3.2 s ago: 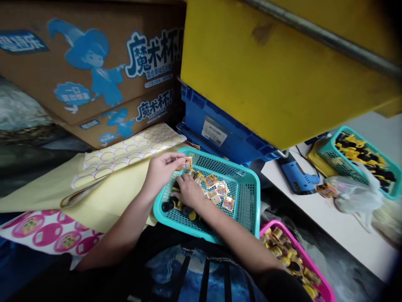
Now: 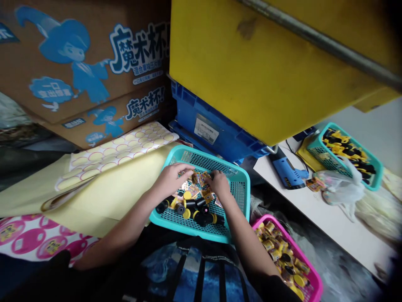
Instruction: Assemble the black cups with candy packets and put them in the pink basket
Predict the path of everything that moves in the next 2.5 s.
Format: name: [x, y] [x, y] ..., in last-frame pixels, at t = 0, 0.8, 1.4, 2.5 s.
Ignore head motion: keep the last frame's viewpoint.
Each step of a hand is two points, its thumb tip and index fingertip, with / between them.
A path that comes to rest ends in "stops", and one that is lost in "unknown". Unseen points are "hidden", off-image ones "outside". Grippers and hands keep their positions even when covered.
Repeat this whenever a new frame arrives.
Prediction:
left hand: [192, 172]/[196, 170] [196, 167]/[198, 168] [197, 169]/[194, 160] [197, 177]/[198, 170]
right hand: [208, 176]/[210, 176] [207, 176]/[208, 179] [205, 166]/[201, 177] [216, 181]/[218, 172]

